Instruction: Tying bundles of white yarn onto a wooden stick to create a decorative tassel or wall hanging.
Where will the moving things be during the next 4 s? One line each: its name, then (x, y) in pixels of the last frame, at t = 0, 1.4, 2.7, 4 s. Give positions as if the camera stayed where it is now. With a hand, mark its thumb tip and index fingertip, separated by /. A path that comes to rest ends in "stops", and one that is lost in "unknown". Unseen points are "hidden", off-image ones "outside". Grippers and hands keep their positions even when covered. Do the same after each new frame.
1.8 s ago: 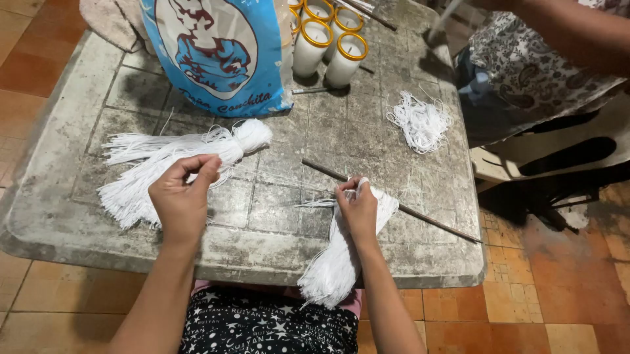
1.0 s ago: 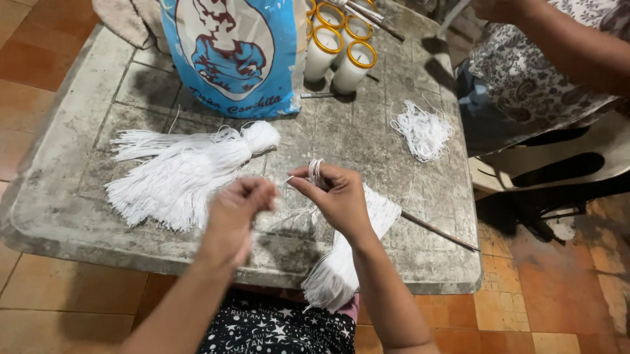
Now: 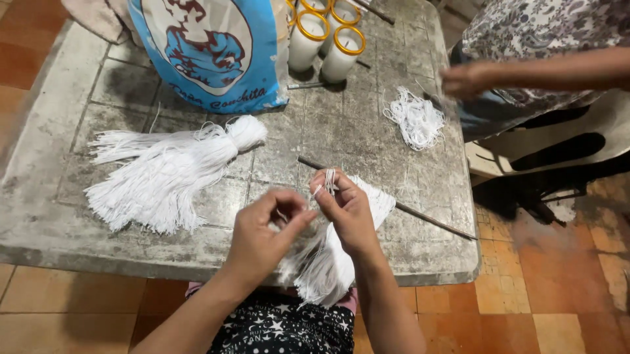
small bunch of white yarn loops: (331, 181) (330, 200) (319, 201) (295, 147)
left hand: (314, 219)/(307, 209) (286, 189)/(292, 195) (307, 219)/(308, 220) (235, 178)/(237, 171)
right hand: (312, 190)/(310, 188) (316, 200)/(313, 206) (353, 165)/(308, 159) (271, 150)/(272, 143)

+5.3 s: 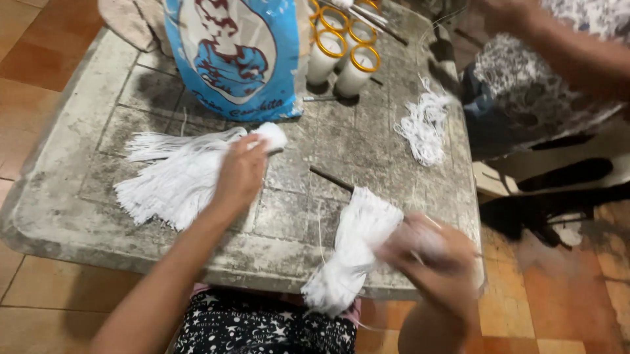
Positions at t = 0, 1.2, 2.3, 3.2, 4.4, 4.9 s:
small bunch of white yarn loops: (423, 241) (296, 194) (323, 191) (327, 197) (329, 198) (336, 193)
left hand: (264, 156)/(268, 142) (247, 186)/(249, 181) (278, 170)/(285, 161) (307, 194)/(309, 196) (302, 193)/(299, 195) (305, 207)/(301, 205)
right hand: (375, 251)/(388, 257) (280, 217)/(285, 192) (297, 202)/(299, 198) (306, 203)/(308, 208) (307, 203)/(309, 208) (312, 196)/(312, 197)

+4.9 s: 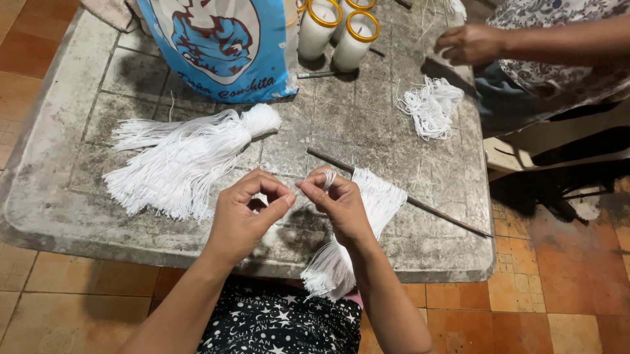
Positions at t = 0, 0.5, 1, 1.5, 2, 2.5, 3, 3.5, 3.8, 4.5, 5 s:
small bunch of white yarn loops: (329, 180) (319, 184) (321, 180) (336, 171) (414, 153) (312, 180) (324, 191) (343, 181) (342, 184) (331, 190) (325, 193)
left hand: (294, 197)/(290, 195) (293, 186)/(291, 183) (298, 190)/(306, 173) (306, 200)/(314, 215) (246, 180)/(254, 181) (293, 191)/(296, 186) (295, 206)/(299, 200) (330, 226)/(315, 257) (320, 202)/(314, 199) (316, 201)/(315, 186) (311, 203)/(311, 203)
right hand: (303, 185)/(304, 185) (290, 200)/(294, 193) (289, 200)/(293, 194) (308, 177)/(315, 180) (394, 145)/(394, 148) (287, 192)/(293, 184) (294, 212)/(297, 200) (318, 187)/(323, 185) (316, 190)/(321, 187) (320, 192)/(318, 199) (321, 191)/(317, 202)

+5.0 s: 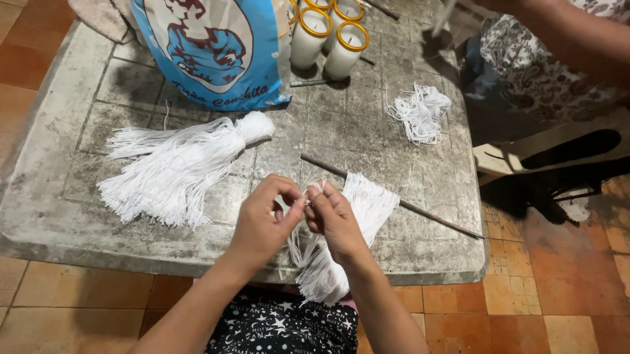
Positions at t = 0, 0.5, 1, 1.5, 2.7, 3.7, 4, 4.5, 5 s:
wooden stick with white yarn loops: (380, 194) (380, 194) (380, 194) (380, 194) (380, 194) (330, 199) (336, 203) (372, 202) (383, 185)
small bunch of white yarn loops: (315, 191) (315, 194) (321, 182) (304, 200) (418, 243) (447, 243) (443, 245) (390, 236) hidden
left hand: (302, 200)/(302, 200) (286, 184)/(275, 178) (299, 197)/(295, 185) (299, 190)/(301, 182) (366, 208)/(360, 228) (279, 195)/(273, 181) (293, 200)/(289, 185) (344, 200)/(339, 190) (374, 181)/(370, 172)
right hand: (312, 189)/(308, 200) (309, 196)/(303, 202) (313, 191)/(300, 183) (312, 198)/(313, 212) (474, 268)/(459, 266) (466, 239)/(454, 235) (453, 237)/(449, 235) (416, 251)/(414, 229) (321, 266)/(312, 252)

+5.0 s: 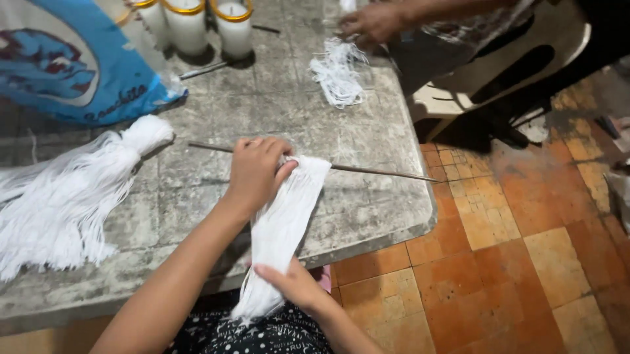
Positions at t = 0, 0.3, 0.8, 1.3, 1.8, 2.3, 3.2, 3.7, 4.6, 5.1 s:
wooden stick with white yarn loops: (305, 165) (294, 175) (283, 177) stops
single white yarn strand: hidden hidden hidden hidden (136, 179) (166, 209) (176, 210) (185, 207) (166, 210) (164, 216)
left hand: (296, 163)/(289, 155) (261, 165)/(272, 153) (131, 164)/(117, 147) (150, 194)/(135, 171) (154, 190)/(155, 176) (127, 187)/(173, 160) (159, 224)/(159, 220) (180, 219)/(173, 212) (133, 212)/(131, 213) (160, 220)/(154, 222)
right hand: (256, 268)/(251, 254) (273, 303)/(271, 282) (185, 214)/(195, 208) (132, 164)/(144, 146) (157, 195)/(175, 186) (160, 210)/(172, 203) (203, 211)/(198, 198) (196, 209)/(199, 201) (200, 210)/(207, 204) (172, 230)/(166, 206)

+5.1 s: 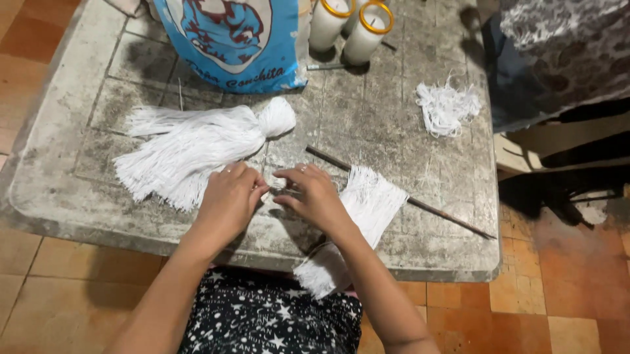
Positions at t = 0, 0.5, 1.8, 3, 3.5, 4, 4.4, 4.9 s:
single white yarn strand: (272, 189) (327, 163) (304, 202) (331, 193) (328, 184) (321, 190) (310, 191) (292, 218)
left hand: (268, 191)/(261, 191) (290, 178)/(303, 188) (314, 193)/(318, 194) (329, 186)/(325, 184) (324, 189)/(327, 186) (313, 184)/(309, 182) (299, 179)/(294, 162) (286, 172)/(285, 159)
right hand: (275, 203)/(276, 180) (363, 147)/(366, 146) (318, 209)/(318, 199) (333, 188)/(330, 190) (334, 182)/(327, 187) (332, 184)/(327, 190) (321, 192)/(318, 194) (316, 193)/(313, 189)

